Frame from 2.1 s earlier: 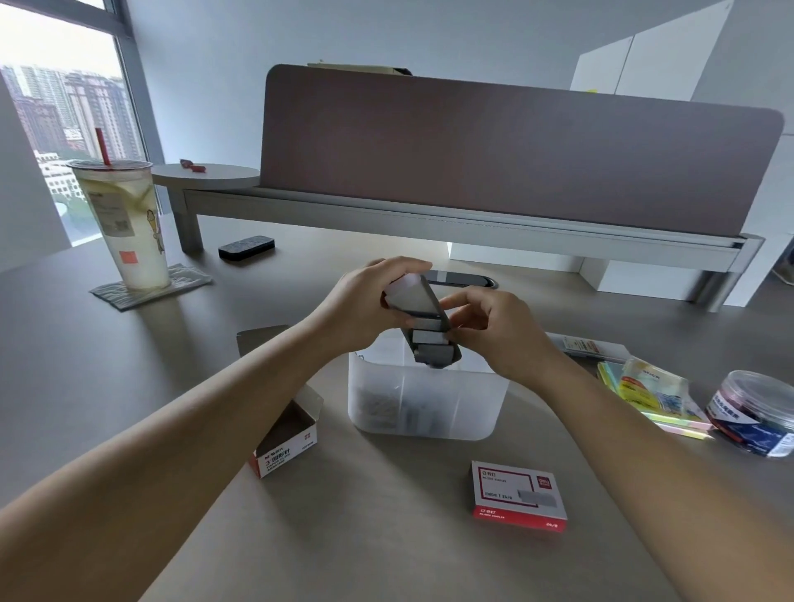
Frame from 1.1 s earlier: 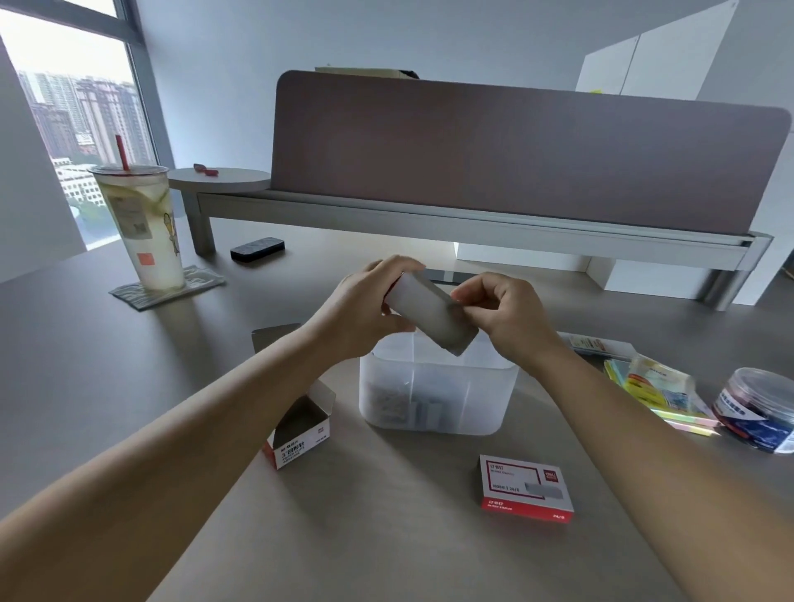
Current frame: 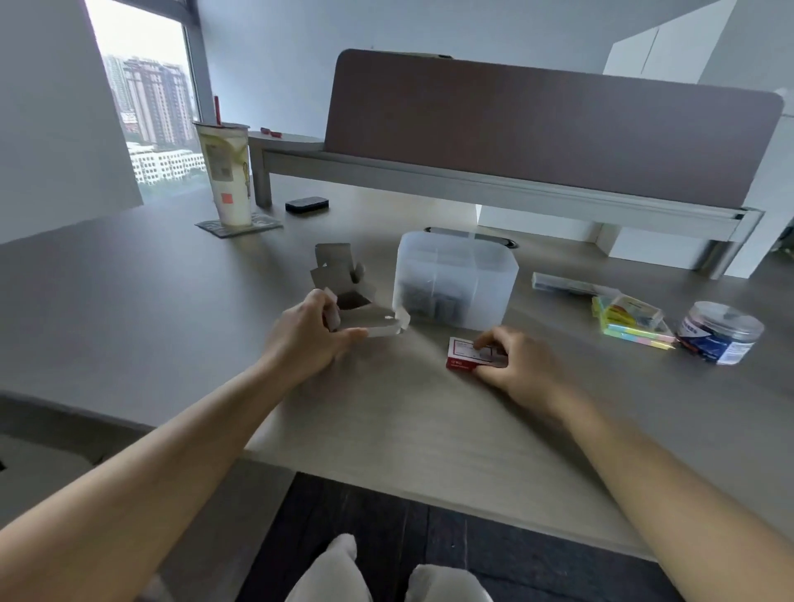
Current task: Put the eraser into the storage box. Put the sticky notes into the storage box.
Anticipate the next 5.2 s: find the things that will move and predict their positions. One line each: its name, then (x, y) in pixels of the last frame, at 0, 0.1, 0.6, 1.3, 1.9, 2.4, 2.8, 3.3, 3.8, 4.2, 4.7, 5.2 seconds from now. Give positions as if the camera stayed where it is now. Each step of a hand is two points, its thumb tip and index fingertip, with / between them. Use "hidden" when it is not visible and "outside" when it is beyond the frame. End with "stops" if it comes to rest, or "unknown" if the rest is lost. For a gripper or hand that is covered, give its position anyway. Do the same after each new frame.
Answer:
gray cardboard inner tray: (368, 321) (341, 326) (282, 300) (270, 298) stops
flat red and white staple box: (475, 355) (440, 349) (335, 306) (331, 300) stops
small clear packet with yellow header: (633, 313) (633, 313) (633, 313) (633, 313) (628, 312) (559, 302) (477, 309) (453, 320) (443, 307) (450, 313) (443, 311) (446, 309)
left hand: (367, 325)/(336, 322) (340, 330)/(308, 327) (278, 306)/(249, 307) (471, 371)/(465, 324) (536, 382)/(520, 342) (528, 353)/(509, 308) (479, 297)/(485, 291) (449, 299)/(446, 298) (439, 290)/(435, 285) (447, 296)/(443, 289) (438, 293)/(437, 288) (442, 302)/(443, 289)
right hand: (474, 363)/(471, 342) (440, 357)/(440, 345) (335, 324)/(334, 290) (514, 376)/(512, 359) (622, 335)/(631, 303) (588, 305)/(578, 293) (499, 303)/(502, 292) (475, 303)/(473, 303) (472, 306)/(478, 310) (471, 315)/(490, 312) (487, 313)/(496, 304) (472, 306)/(473, 304)

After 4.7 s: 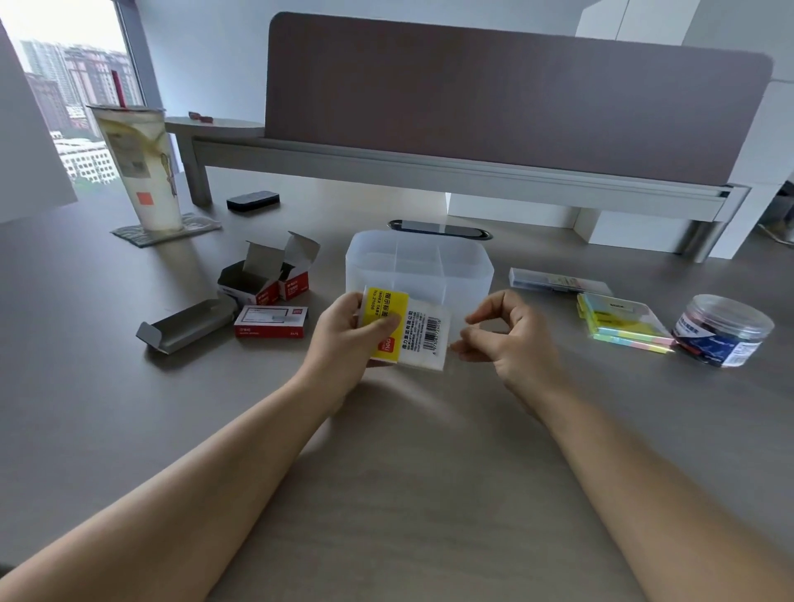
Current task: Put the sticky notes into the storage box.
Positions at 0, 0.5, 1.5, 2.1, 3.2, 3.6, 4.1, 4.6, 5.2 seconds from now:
small clear packet with yellow header: (404, 329) (409, 327) (372, 321) (386, 315) (332, 302) (307, 340) (291, 396) (167, 361) (229, 353)
pastel multicolored sticky tab set: hidden hidden (456, 312) (527, 276) (465, 270) (455, 285) stops
left hand: (396, 309)/(394, 304) (402, 320)/(402, 305) (363, 298)/(360, 285) (374, 297)/(374, 286) (334, 293)/(329, 280) (304, 324)/(289, 297) (337, 398)/(329, 365) (305, 370)/(262, 308) (490, 406)/(481, 343)
right hand: (458, 328)/(469, 320) (440, 323)/(440, 321) (494, 286)/(493, 301) (546, 270)/(556, 243) (462, 256)/(458, 245) (461, 321)/(461, 286) (437, 401)/(441, 369) (437, 400)/(441, 369) (593, 348)/(612, 315)

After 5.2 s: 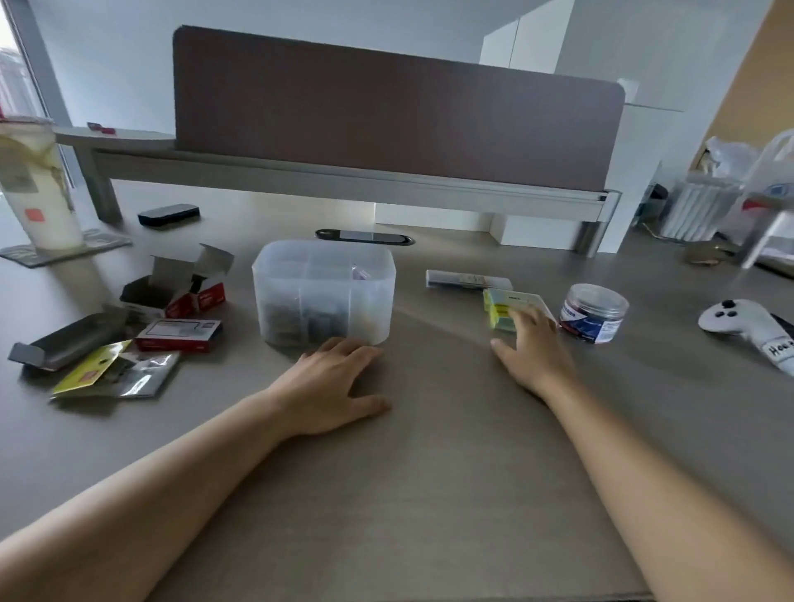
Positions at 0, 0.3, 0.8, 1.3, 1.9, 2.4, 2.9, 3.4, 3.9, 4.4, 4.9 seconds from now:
large clear packet with yellow header: (515, 308) (502, 308) (457, 303) (354, 327) (327, 322) (334, 320) (327, 312) (317, 283) (268, 189) (272, 181) (273, 174)
left hand: (395, 396)/(390, 339) (401, 399)/(390, 338) (389, 370)/(373, 309) (348, 316)/(348, 301) (317, 297)/(321, 285) (332, 302)/(321, 282) (315, 297)/(310, 280) (305, 273)/(305, 257) (260, 189)/(254, 173) (264, 184)/(265, 173) (262, 182)/(264, 169)
right hand: (491, 336)/(508, 306) (491, 325)/(512, 287) (489, 279)/(481, 274) (391, 304)/(383, 279) (390, 304)/(386, 306) (365, 302)/(383, 302) (380, 312)/(396, 291) (386, 270)/(364, 271) (308, 189)/(316, 188) (310, 173)/(317, 177) (305, 168)/(310, 180)

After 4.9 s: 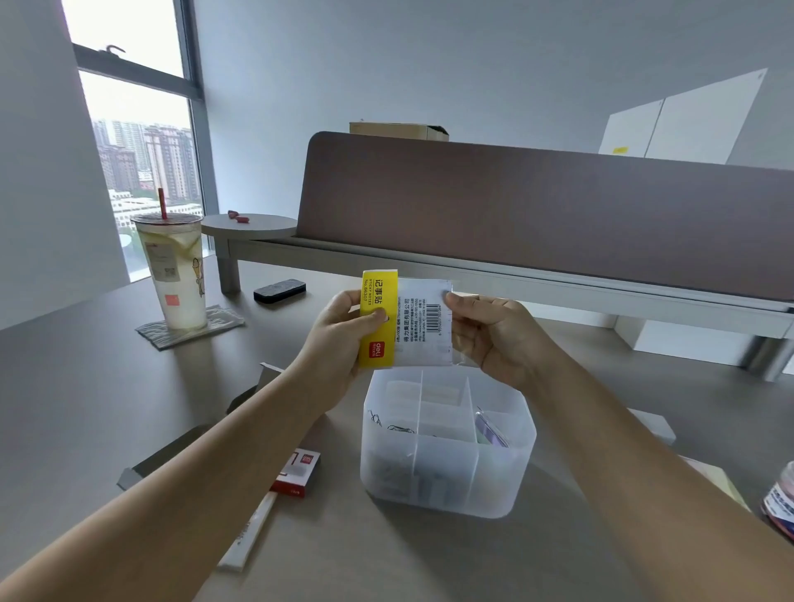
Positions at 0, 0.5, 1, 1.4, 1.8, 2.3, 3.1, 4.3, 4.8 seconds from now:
large clear packet with yellow header: (406, 320) (411, 312) (405, 317) (367, 325) (353, 326) (370, 334) (388, 326) (368, 314) (352, 325)
white-backed sticky note strip pad: hidden hidden (453, 308) (458, 311) (462, 350) (440, 383) (443, 389) (443, 389) hidden
white-backed sticky note strip pad: hidden hidden hidden hidden hidden hidden hidden (413, 328) (463, 364)
left hand: (384, 306)/(388, 295) (389, 297)/(392, 284) (384, 301)/(387, 290) (345, 312)/(342, 302) (338, 315)/(337, 307) (352, 322)/(352, 311) (376, 319)/(368, 305) (352, 307)/(356, 295) (336, 318)/(338, 308)
right hand: (437, 302)/(436, 307) (439, 298)/(443, 310) (450, 294)/(449, 303) (481, 292)/(475, 298) (466, 317)/(469, 328) (428, 376)/(435, 366) (421, 325)/(414, 316) (425, 319)/(424, 325) (471, 333)/(474, 345)

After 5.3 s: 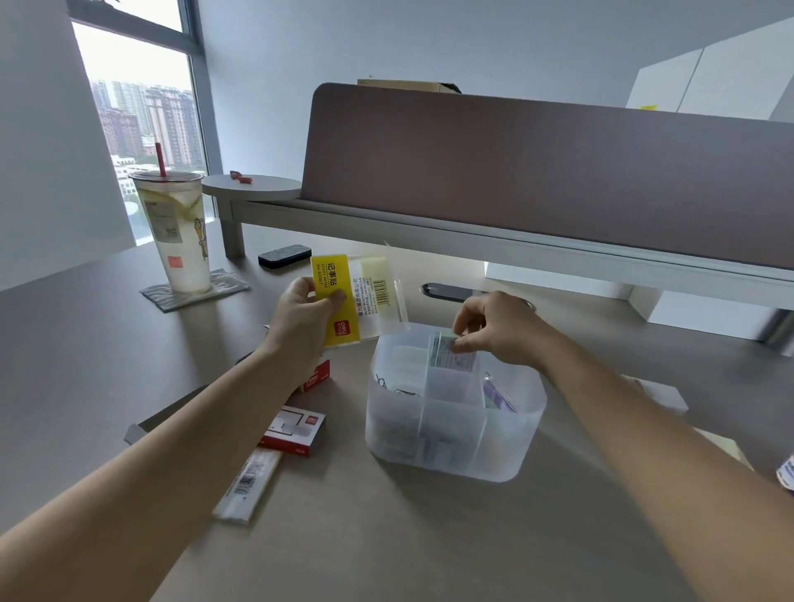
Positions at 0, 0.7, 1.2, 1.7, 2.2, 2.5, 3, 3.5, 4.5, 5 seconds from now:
large clear packet with yellow header: (357, 298) (309, 449) (313, 540) (276, 493) stops
large clear packet with yellow header: (725, 447) (725, 447) (725, 447) (725, 447) (725, 447) (678, 479) (584, 557) (456, 505) (441, 472) (451, 457)
left hand: (340, 291)/(341, 280) (292, 417)/(274, 383) (355, 553)/(336, 470) (424, 590)/(405, 435) outside/(536, 503) outside/(536, 506) (541, 541)/(542, 485) (436, 447)/(438, 471) (412, 409)/(425, 433) (422, 395)/(416, 433)
right hand: (443, 344)/(448, 332) (491, 496)/(489, 409) (508, 586)/(511, 521) (549, 575)/(549, 506) (664, 483)/(690, 433) (655, 496)/(677, 470) (620, 559)/(589, 539) (488, 473)/(485, 451) (522, 446)/(536, 469) (481, 451)/(528, 450)

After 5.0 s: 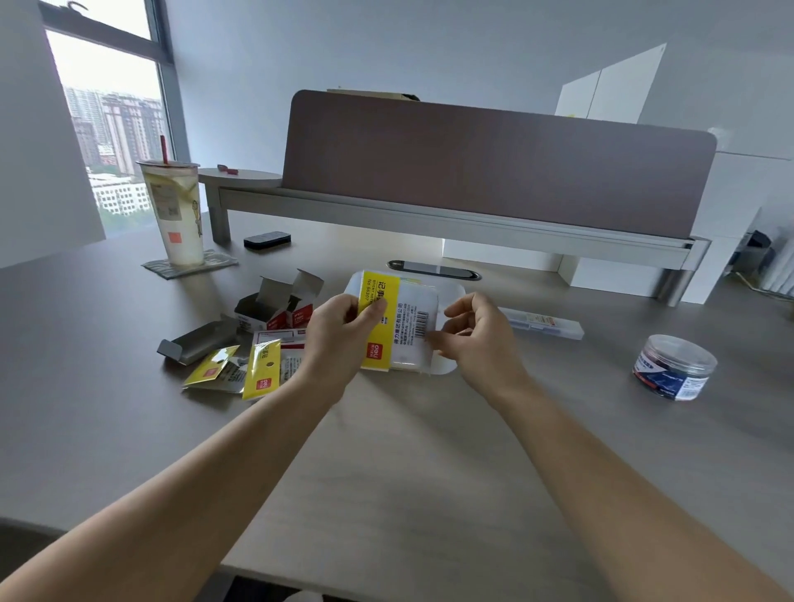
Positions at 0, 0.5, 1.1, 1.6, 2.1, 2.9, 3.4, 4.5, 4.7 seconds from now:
large clear packet with yellow header: (398, 324) (386, 296) (365, 253) (337, 243) (329, 250) (330, 254) (356, 236) (365, 228) (365, 229)
white-backed sticky note strip pad: hidden hidden hidden (409, 224) (415, 263) (407, 293) stops
left hand: (380, 292)/(376, 316) (363, 281)/(374, 275) (354, 246)/(362, 245) (323, 239)/(331, 235) (313, 243)/(316, 241) (314, 248)/(316, 247) (353, 239)/(354, 237) (350, 231)/(355, 224) (349, 232)/(356, 225)
right hand: (419, 325)/(445, 314) (444, 284)/(427, 278) (395, 242)/(396, 249) (434, 213)/(429, 221) (426, 234)/(424, 242) (403, 287)/(403, 282) (398, 266)/(386, 262) (397, 241)/(398, 249) (396, 244)/(397, 250)

